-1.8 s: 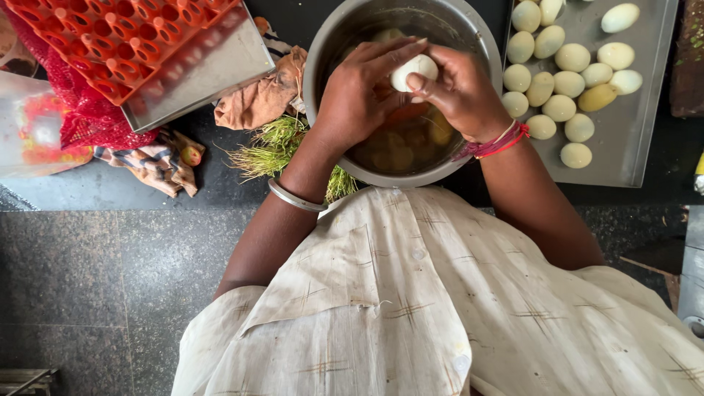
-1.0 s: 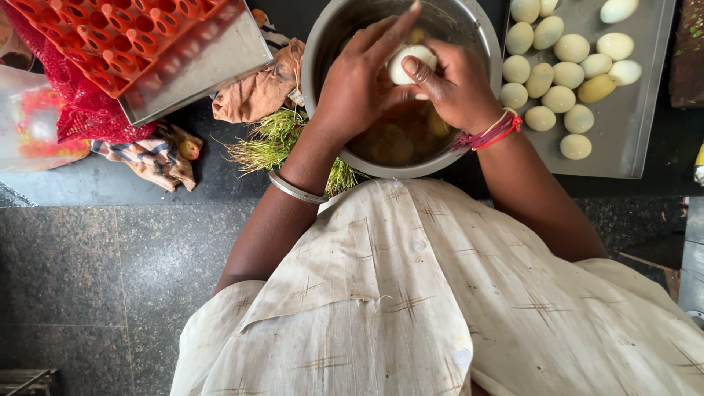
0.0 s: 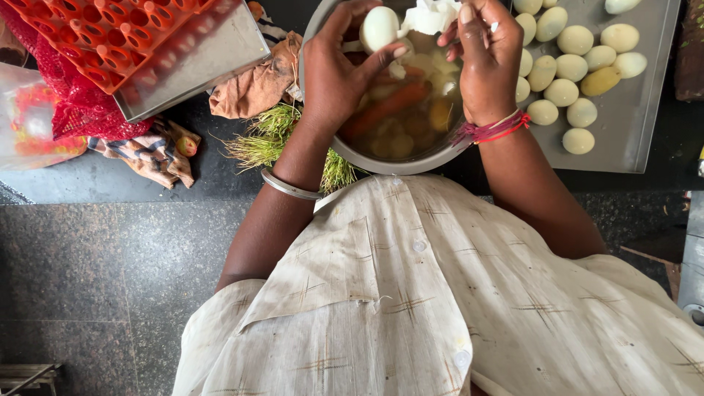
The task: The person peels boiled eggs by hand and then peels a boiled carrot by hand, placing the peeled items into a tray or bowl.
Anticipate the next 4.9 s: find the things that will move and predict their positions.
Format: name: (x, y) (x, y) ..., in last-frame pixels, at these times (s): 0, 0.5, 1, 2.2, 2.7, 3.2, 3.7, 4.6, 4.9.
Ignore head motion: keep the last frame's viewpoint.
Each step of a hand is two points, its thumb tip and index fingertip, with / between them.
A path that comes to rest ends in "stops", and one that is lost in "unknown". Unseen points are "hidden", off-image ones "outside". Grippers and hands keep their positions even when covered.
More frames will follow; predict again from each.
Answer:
white boiled egg: (380, 30) (380, 27) (400, 39) (393, 49) (396, 105) (461, 50) (575, 8) outside hidden
left hand: (405, 51)/(377, 3) (392, 57)/outside (407, 65)/(387, 13) (410, 63)/(387, 20) (390, 109)/(389, 87) (399, 51)/(374, 34) (390, 41)/(369, 44) (406, 50)/(389, 38) (410, 53)/(391, 39)
right hand: (465, 9)/(451, 14) (483, 7)/(470, 18) (399, 51)/(416, 41) (434, 31)/(425, 25) (426, 112)/(417, 83) (411, 70)/(424, 39) (575, 13)/outside outside unknown

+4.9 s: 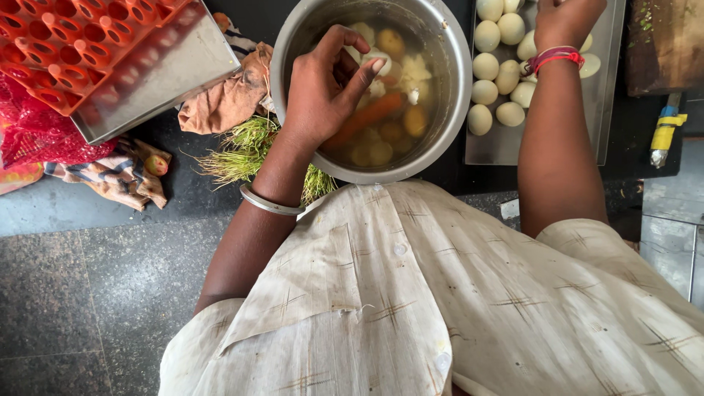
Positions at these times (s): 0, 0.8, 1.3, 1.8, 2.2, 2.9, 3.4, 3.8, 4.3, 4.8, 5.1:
white boiled egg: hidden hidden hidden hidden hidden hidden (350, 116) (355, 98) (366, 69) (368, 62) (372, 61)
left hand: (381, 64)/(362, 50) (377, 67)/(360, 52) (369, 65)/(353, 50) (326, 38)/(319, 27) (309, 27)/(316, 13) (319, 31)/(322, 20) (308, 29)/(317, 17) (334, 41)/(339, 21) (375, 96)/(374, 36) (385, 101)/(368, 29) (377, 91)/(374, 27)

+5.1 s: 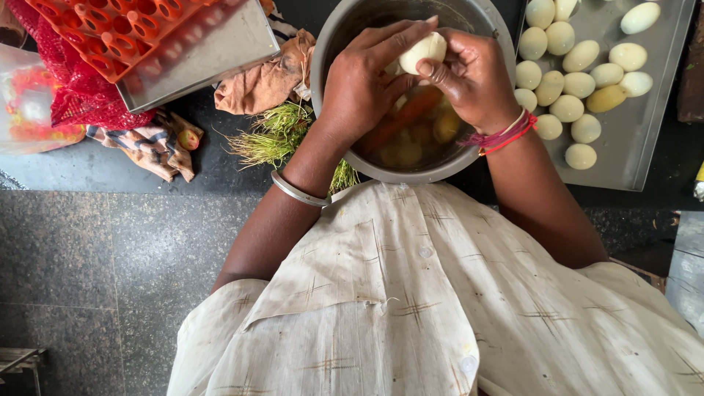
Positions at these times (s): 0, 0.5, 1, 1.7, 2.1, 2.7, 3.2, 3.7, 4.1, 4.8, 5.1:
white boiled egg: (422, 53) (421, 50) (422, 51) (421, 52) (423, 52) (419, 58) (416, 54) (412, 47) (411, 50) (413, 47) (409, 45)
left hand: (422, 85)/(431, 18) (421, 80)/(432, 12) (419, 81)/(429, 9) (427, 82)/(422, 7) (421, 79)/(433, 12) (424, 86)/(426, 15) (427, 84)/(423, 23) (416, 74)/(406, 2) (413, 75)/(409, 16) (418, 77)/(413, 18) (417, 72)/(405, 16)
right hand: (428, 57)/(415, 56) (411, 63)/(416, 56) (412, 60)/(417, 53) (421, 52)/(415, 53) (423, 57)/(417, 58) (435, 49)/(419, 66) (441, 29)/(432, 51) (408, 69)/(419, 13) (408, 67)/(412, 32) (419, 62)/(422, 29) (429, 47)/(435, 26)

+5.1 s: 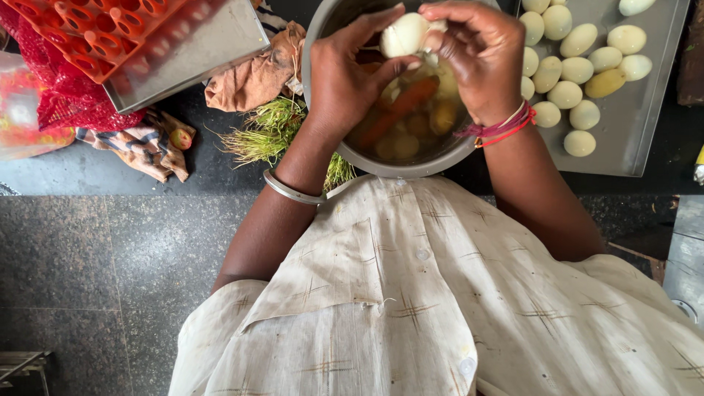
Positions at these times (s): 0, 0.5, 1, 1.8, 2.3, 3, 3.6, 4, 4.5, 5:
white boiled egg: (405, 35) (402, 31) (399, 47) (405, 49) (413, 38) (420, 49) (433, 81) (512, 32) (555, 27) (603, 22)
left hand: (414, 64)/(399, 6) (408, 57)/(397, 1) (410, 70)/(398, 22) (407, 70)/(402, 21) (413, 63)/(406, 13) (404, 73)/outside (384, 89)/(382, 88) (407, 95)/(393, 75) (373, 26)/(380, 13) (290, 13)/outside
right hand: (426, 37)/(431, 15) (423, 42)/(426, 11) (405, 58)/(412, 22) (401, 51)/(411, 27) (437, 17)/(433, 13) (401, 54)/(421, 11) (430, 87)/(426, 68) (496, 35)/(487, 26) outside (357, 74)/(355, 55)

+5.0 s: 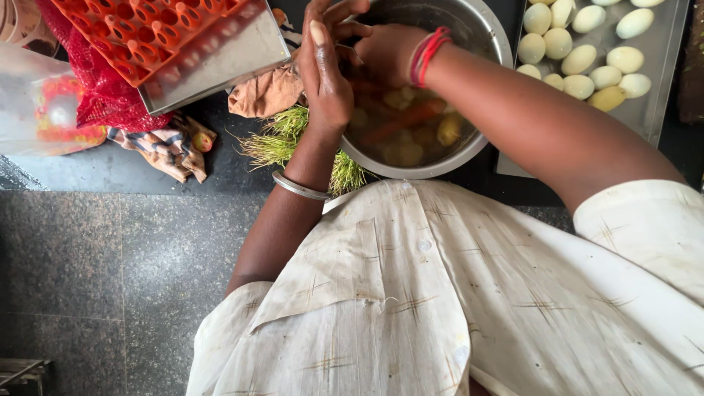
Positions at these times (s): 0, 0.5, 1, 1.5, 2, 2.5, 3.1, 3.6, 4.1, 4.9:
brown-stained boiled egg: hidden (391, 81) (418, 77) (428, 52) (429, 53) (432, 45) (438, 40) (445, 40) (420, 61) (422, 53)
left hand: (314, 29)/outside (339, 32)/(353, 1) (416, 64)/(411, 25) (412, 82)/(416, 24) (397, 67)/(411, 47) (403, 57)/(421, 37) (366, 30)/(383, 39) (419, 86)/(409, 39) (425, 90)/(418, 36) (428, 90)/(410, 17)
right hand: (368, 88)/(367, 72) (394, 95)/(393, 71) (423, 89)/(410, 72) (449, 46)/(434, 41) (447, 44)/(435, 47) (450, 36)/(439, 42) (458, 34)/(445, 30) (469, 36)/(446, 26) (421, 78)/(418, 37) (423, 63)/(419, 38)

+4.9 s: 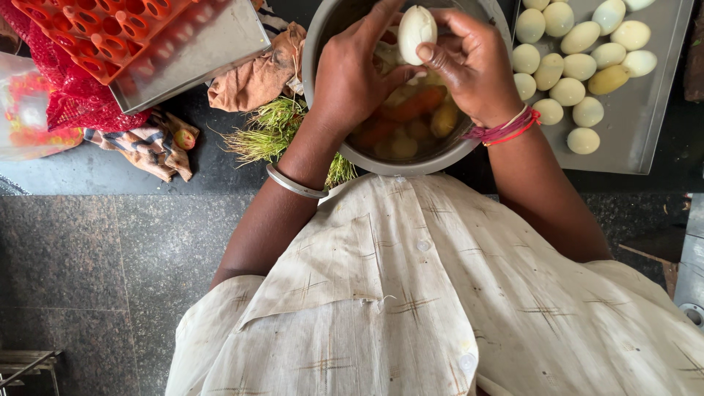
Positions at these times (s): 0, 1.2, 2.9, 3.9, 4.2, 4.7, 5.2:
brown-stained boiled egg: (417, 35) (417, 32) (418, 58) hidden hidden hidden hidden
white boiled egg: hidden hidden hidden hidden hidden (384, 66) (391, 100)
left hand: (424, 77)/outside (418, 68)/(403, 6) (379, 67)/(386, 13) (391, 40)/(383, 17) (367, 21)/outside (374, 17)/(352, 1) (388, 22)/(374, 8)
right hand: (418, 47)/(414, 17) (420, 54)/(427, 12) (424, 77)/(420, 44) unknown

